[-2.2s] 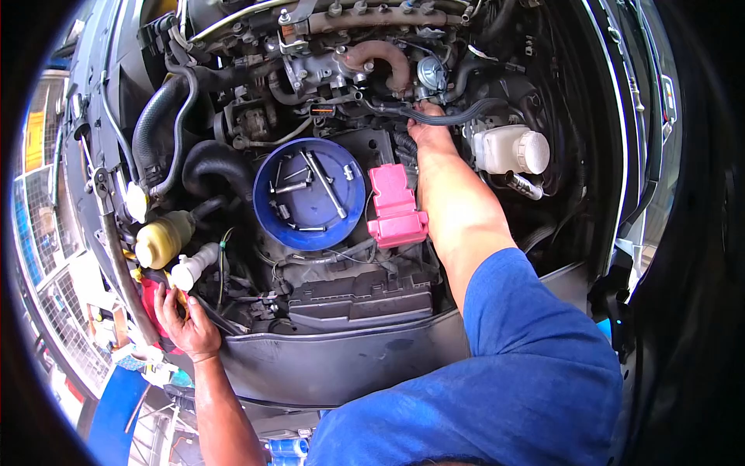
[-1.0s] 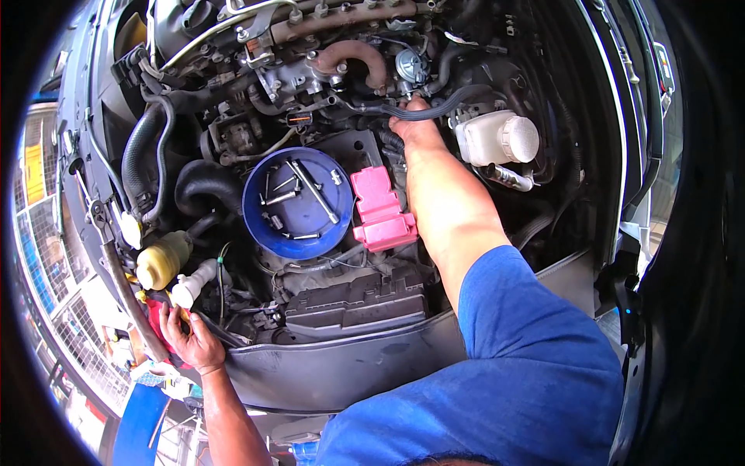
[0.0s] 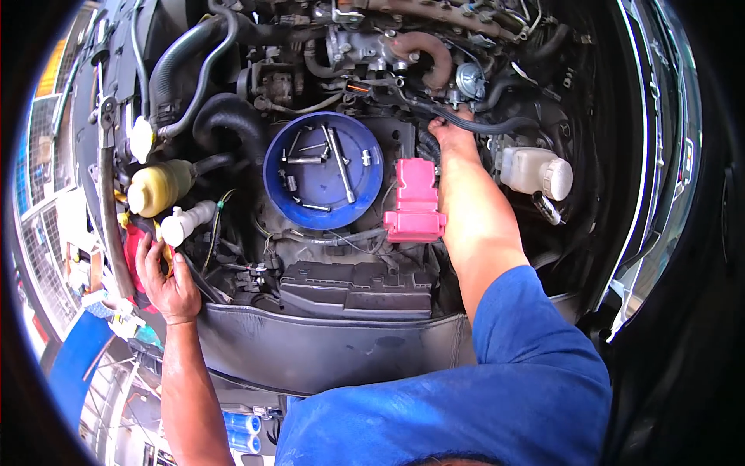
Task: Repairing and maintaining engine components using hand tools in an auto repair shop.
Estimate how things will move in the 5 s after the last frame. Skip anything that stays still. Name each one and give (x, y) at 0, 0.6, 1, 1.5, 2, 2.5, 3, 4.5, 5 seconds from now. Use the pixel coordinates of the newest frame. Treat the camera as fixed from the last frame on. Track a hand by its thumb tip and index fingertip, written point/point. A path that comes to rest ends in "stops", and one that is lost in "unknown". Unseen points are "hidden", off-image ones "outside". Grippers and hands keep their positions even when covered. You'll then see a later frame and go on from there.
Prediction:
right hand: (461, 101)/(448, 98) (459, 105)/(454, 100) (458, 104)/(451, 101) (460, 104)/(449, 102) (455, 102)/(449, 99) (460, 103)/(449, 99) (459, 102)/(451, 103) (468, 103)/(461, 108) (472, 100)/(465, 104)

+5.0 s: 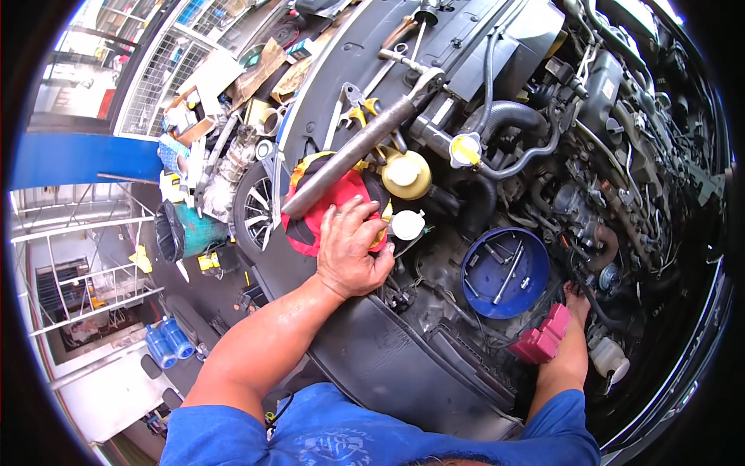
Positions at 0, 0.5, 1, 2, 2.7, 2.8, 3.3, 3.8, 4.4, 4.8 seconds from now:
steel extension pipe: (347, 155) (347, 155) (347, 155) (347, 155) (340, 159) (345, 162) (306, 193) (311, 197) (298, 222) (304, 197)
ratchet wrench with socket extension: (404, 108) (404, 108) (404, 108) (404, 108) (391, 102) (399, 105) (361, 133) (356, 152) (342, 168) (353, 140)
L-shaped silver socket wrench: hidden hidden hidden (569, 310) (563, 304) (563, 302) (559, 294) (568, 290) (569, 289) (571, 309)
left hand: (387, 247)/(382, 222) (322, 134)/(311, 125) (307, 109)/(296, 103) (541, 289)/(550, 264) (338, 190)/(332, 158) (337, 196)/(339, 166) (291, 231)/(296, 193) (280, 250)/(279, 210) (274, 286)/(273, 259) (276, 266)/(273, 239)
right hand: (589, 283)/(583, 282) (588, 285)/(582, 282) (581, 280)/(577, 281) (563, 327)/(571, 303) (577, 291)/(576, 291) (578, 290)/(575, 289) (580, 282)/(580, 279) (582, 283)/(583, 278) (583, 282)/(583, 278) (579, 291)/(577, 293)

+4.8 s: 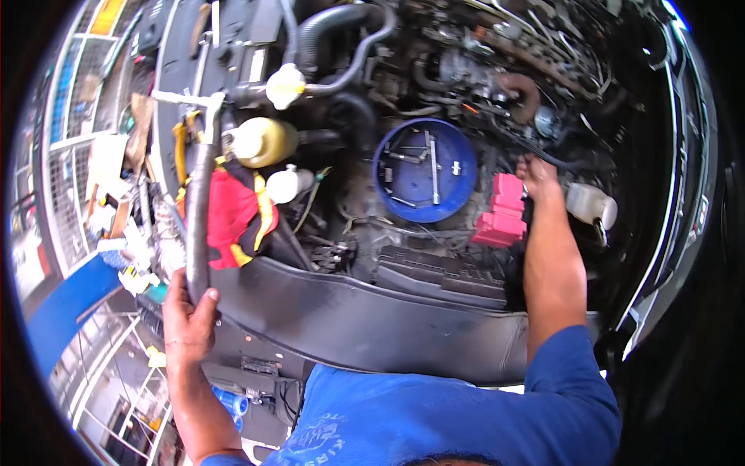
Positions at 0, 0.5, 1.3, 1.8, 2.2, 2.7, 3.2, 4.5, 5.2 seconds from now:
steel extension pipe: (197, 221) (227, 225) (215, 238) (204, 244) (233, 212) (344, 171) (363, 178) (420, 173) (419, 172)
ratchet wrench with socket extension: (208, 143) (232, 148) (207, 135) (210, 111) (194, 115) stops
L-shaped silver socket wrench: (526, 170) (565, 171) (220, 92) (212, 65) (509, 205) (511, 171) (500, 150) (498, 147) (505, 150)
left hand: (210, 293)/(197, 273) (231, 296)/(219, 275) (232, 313)/(219, 292) (227, 306)/(214, 286) (246, 287)/(233, 259) (310, 246)/(308, 211) (328, 244)/(326, 212) (376, 210)/(381, 182) (377, 211)/(380, 182)
right hand: (525, 150)/(524, 152) (536, 169)/(533, 167) (201, 91)/(217, 100) (213, 77)/(211, 64) (500, 172)/(489, 153) (525, 145)/(523, 145) (515, 140)/(516, 137) stops

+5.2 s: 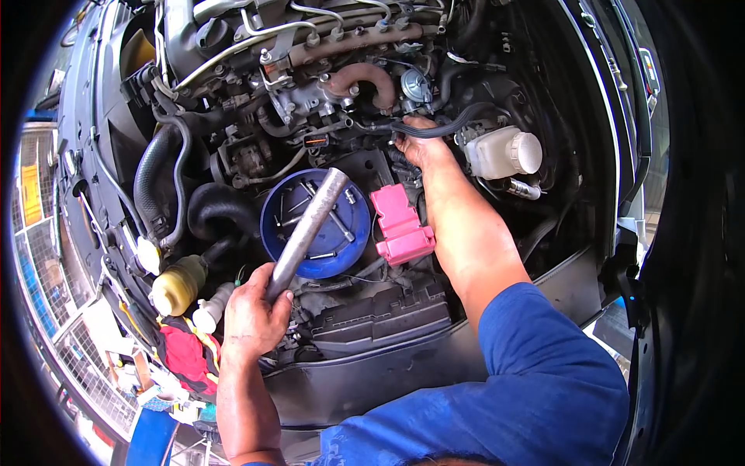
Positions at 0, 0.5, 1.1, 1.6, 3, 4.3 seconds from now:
steel extension pipe: (305, 234) (313, 225) (313, 221) (347, 174) (429, 145) (227, 321)
L-shaped silver socket wrench: (402, 135) (418, 127) (402, 132) (401, 135) hidden (432, 141)
left hand: (285, 295)/(275, 267) (291, 286)/(282, 258) (293, 278)/(284, 253) (315, 209)/(311, 198) (447, 147)/(454, 113) (307, 384)/(287, 374)
right hand: (404, 115)/(402, 116) (414, 109)/(417, 114) (393, 119)/(396, 121) (396, 115)/(398, 118) (404, 118)/(403, 121) (421, 122)/(423, 126)

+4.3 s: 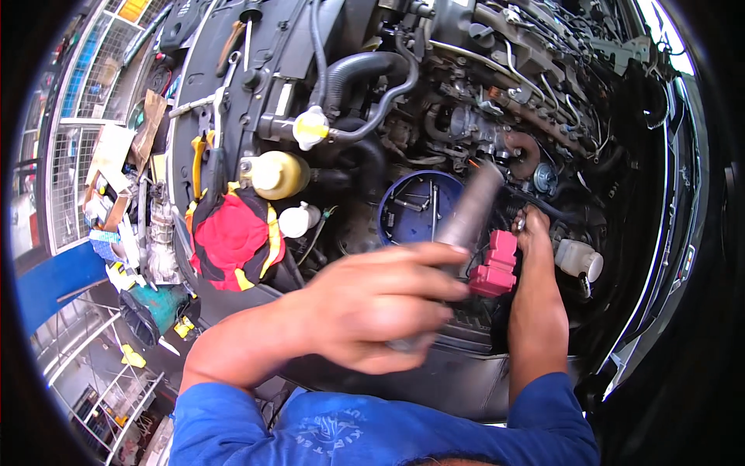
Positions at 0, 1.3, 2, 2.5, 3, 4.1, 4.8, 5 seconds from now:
steel extension pipe: (454, 239) (209, 80) (206, 86) stops
left hand: (421, 331)/(434, 311) (211, 147)/(203, 117) (200, 178)/(180, 161) (236, 190)/(194, 176) (242, 190)/(205, 177) stops
right hand: (524, 203)/(524, 206) (260, 194)/(267, 162) (505, 247)/(506, 231) (496, 223)/(500, 226) (505, 250)/(500, 235) (503, 219)/(498, 222) (505, 229)/(503, 227) (506, 228)/(504, 228)

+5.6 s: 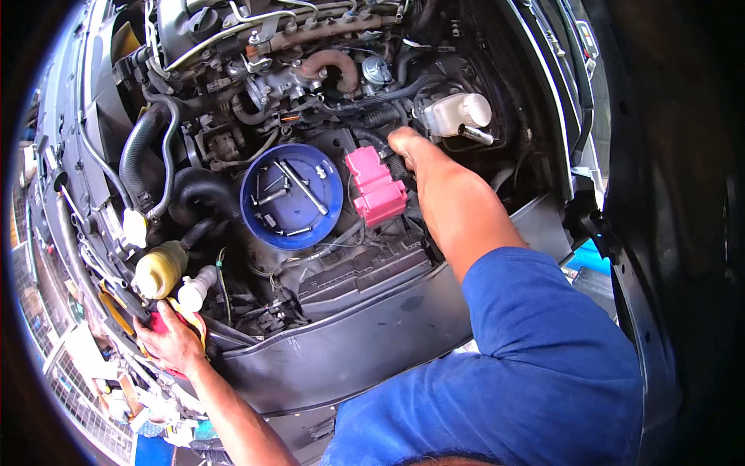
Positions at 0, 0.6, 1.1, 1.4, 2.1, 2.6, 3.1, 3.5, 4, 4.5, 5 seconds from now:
right hand: (386, 134)/(382, 144) (392, 137)/(404, 159) (385, 141)/(404, 151) (387, 143)/(408, 150) (422, 167)/(417, 158) (376, 97)/(386, 96) (369, 107)/(369, 105) (376, 96)/(378, 98) (367, 87)/(379, 84) (384, 62)/(395, 55) (369, 115)/(372, 115)

